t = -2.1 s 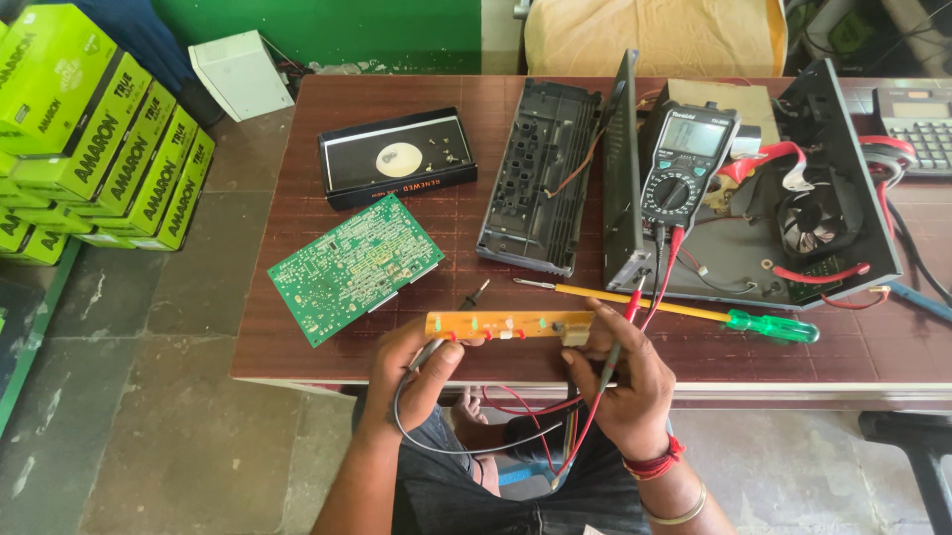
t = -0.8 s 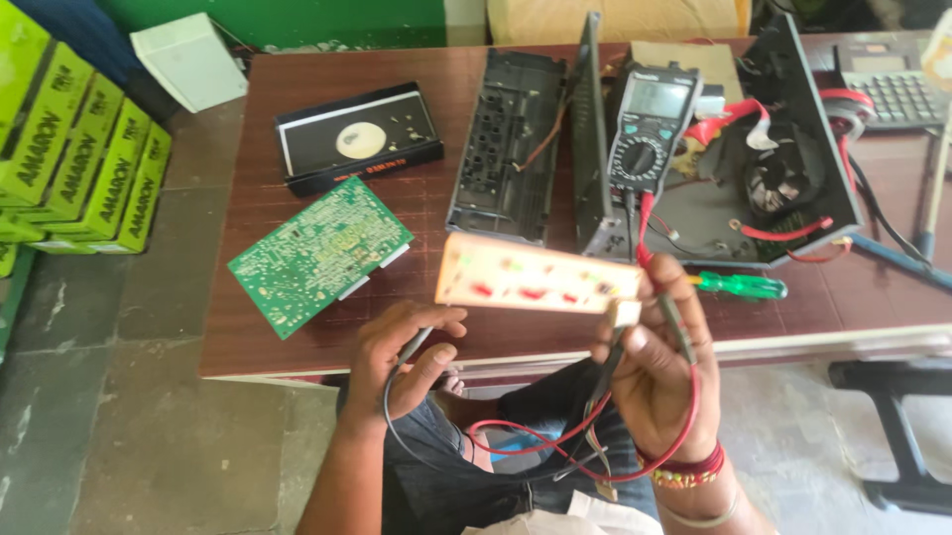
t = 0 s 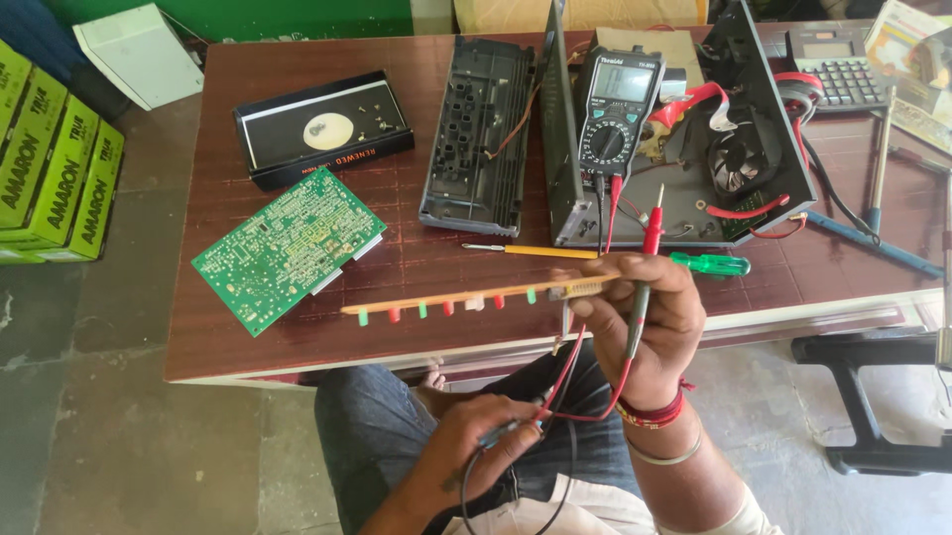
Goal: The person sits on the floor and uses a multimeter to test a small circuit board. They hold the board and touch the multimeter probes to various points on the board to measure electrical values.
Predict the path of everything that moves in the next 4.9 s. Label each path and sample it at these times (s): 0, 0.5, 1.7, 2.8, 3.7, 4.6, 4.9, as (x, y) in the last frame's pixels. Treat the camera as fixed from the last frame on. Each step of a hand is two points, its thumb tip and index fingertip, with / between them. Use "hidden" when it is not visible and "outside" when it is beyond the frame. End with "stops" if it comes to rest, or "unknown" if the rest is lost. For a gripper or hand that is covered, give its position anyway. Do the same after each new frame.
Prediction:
narrow orange and green LED circuit board: (483, 294) (480, 320) (567, 212) (465, 234) (521, 275) (511, 258) (514, 255)
red multimeter probe: (646, 276) (573, 336) (591, 277) (573, 281) (594, 295) (576, 297) (552, 303)
black multimeter probe: (506, 429) (462, 411) (431, 340) (417, 325) (434, 303) (454, 271) (453, 264)
left hand: (533, 432)/(542, 412) (468, 426)/(481, 400) (440, 377)/(444, 331) (452, 348)/(442, 324) (441, 332)/(450, 284) (467, 280)/(475, 255) (464, 270)/(473, 251)
right hand: (581, 304)/(624, 265) (537, 346)/(542, 342) (566, 284)/(573, 230) (547, 289)/(552, 250) (563, 304)/(570, 278) (545, 289)/(544, 257) (533, 295)/(538, 281)

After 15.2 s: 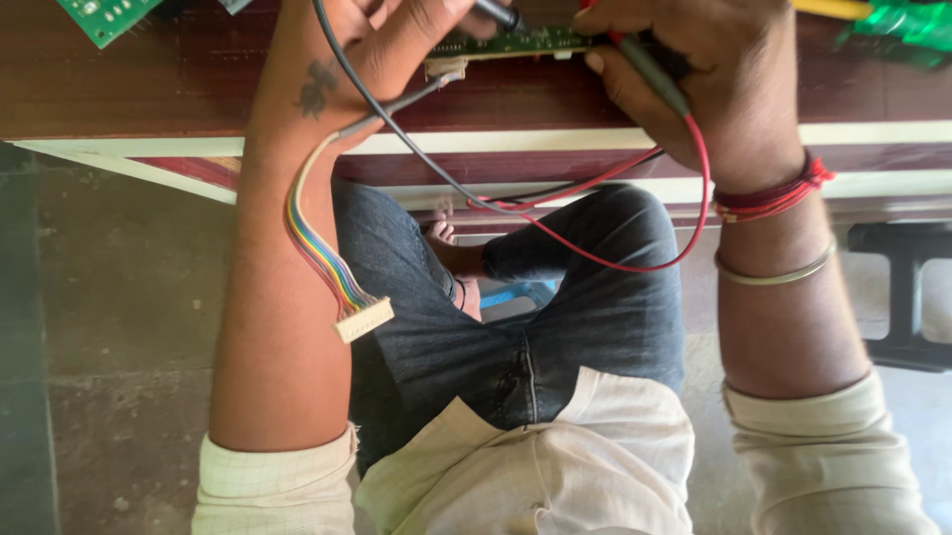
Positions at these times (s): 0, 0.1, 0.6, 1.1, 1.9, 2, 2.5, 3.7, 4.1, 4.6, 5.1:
narrow orange and green LED circuit board: (524, 43) (529, 39) outside outside (625, 77) (591, 86) (450, 166) outside outside outside outside
red multimeter probe: (637, 56) (630, 46) (656, 8) (701, 9) (730, 193) (692, 234) (799, 295) (718, 15) (735, 36) (733, 48) (732, 27)
black multimeter probe: (491, 12) outside (221, 174) (427, 280) (542, 262) (513, 272) (448, 346) (444, 25) (457, 41) (443, 52) (440, 45)
left hand: outside outside (240, 190)/(244, 173) (448, 275)/(454, 244) (604, 199)/(605, 144) (571, 200)/(585, 163) (493, 275)/(487, 237) outside outside outside outside
right hand: (608, 64)/(601, 39) (611, 59)/(606, 29) (620, 23)/outside (657, 3)/outside (662, 183)/(708, 160) (633, 225)/(674, 201) (701, 296)/(784, 242) (653, 36)/outside (678, 44)/outside (674, 58)/outside (668, 48)/outside

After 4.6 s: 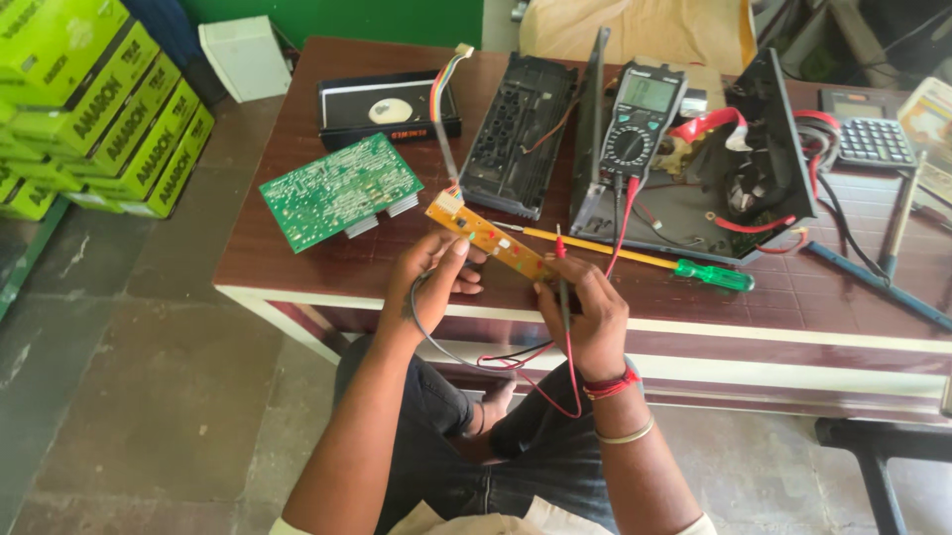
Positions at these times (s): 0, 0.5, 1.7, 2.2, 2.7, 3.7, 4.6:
narrow orange and green LED circuit board: (492, 241) (491, 232) (503, 229) (507, 235) (500, 226) (495, 217) (496, 215)
red multimeter probe: (562, 282) (563, 273) (579, 256) (588, 256) (575, 255) (558, 260) (557, 260)
black multimeter probe: (431, 269) (429, 267) (434, 254) (429, 262) (430, 250) (442, 229) (444, 230)
left hand: (461, 243)/(474, 243) (462, 240)/(477, 236) (453, 221)/(471, 214) (447, 226)/(471, 222) (447, 215)/(468, 211) (463, 192)/(474, 200) (465, 195)/(476, 195)
right hand: (540, 283)/(554, 258) (539, 278)/(552, 250) (559, 260)/(569, 236) (566, 261)/(578, 237) (553, 260)/(561, 234) (530, 280)/(542, 246) (528, 276)/(541, 245)

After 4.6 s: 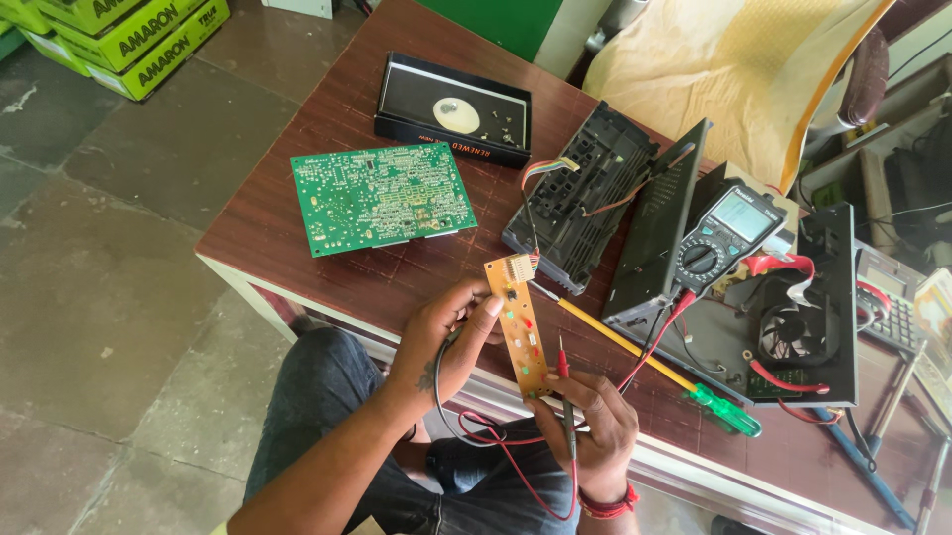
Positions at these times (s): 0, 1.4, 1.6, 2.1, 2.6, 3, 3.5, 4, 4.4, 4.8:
red multimeter probe: (567, 398) (569, 404) (569, 403) (569, 404) (569, 403) (570, 405) (570, 405) (572, 421) (565, 426) (561, 423)
black multimeter probe: (460, 327) (461, 335) (462, 334) (464, 335) (466, 337) (475, 339) (478, 343) (459, 350) stops
left hand: (498, 303)/(505, 296) (499, 311)/(506, 299) (500, 312)/(507, 298) (502, 314)/(507, 298) (504, 320)/(507, 299) (512, 332)/(508, 302) (515, 339)/(510, 302) (506, 332)/(504, 295) stops
right hand: (528, 399)/(556, 378) (532, 401)/(560, 384) (532, 400)/(559, 383) (533, 400)/(559, 382) (533, 399)/(560, 381) (534, 400)/(562, 384) (533, 402)/(563, 385) (539, 433)/(554, 396) (535, 436)/(542, 404) (532, 427)/(540, 400)

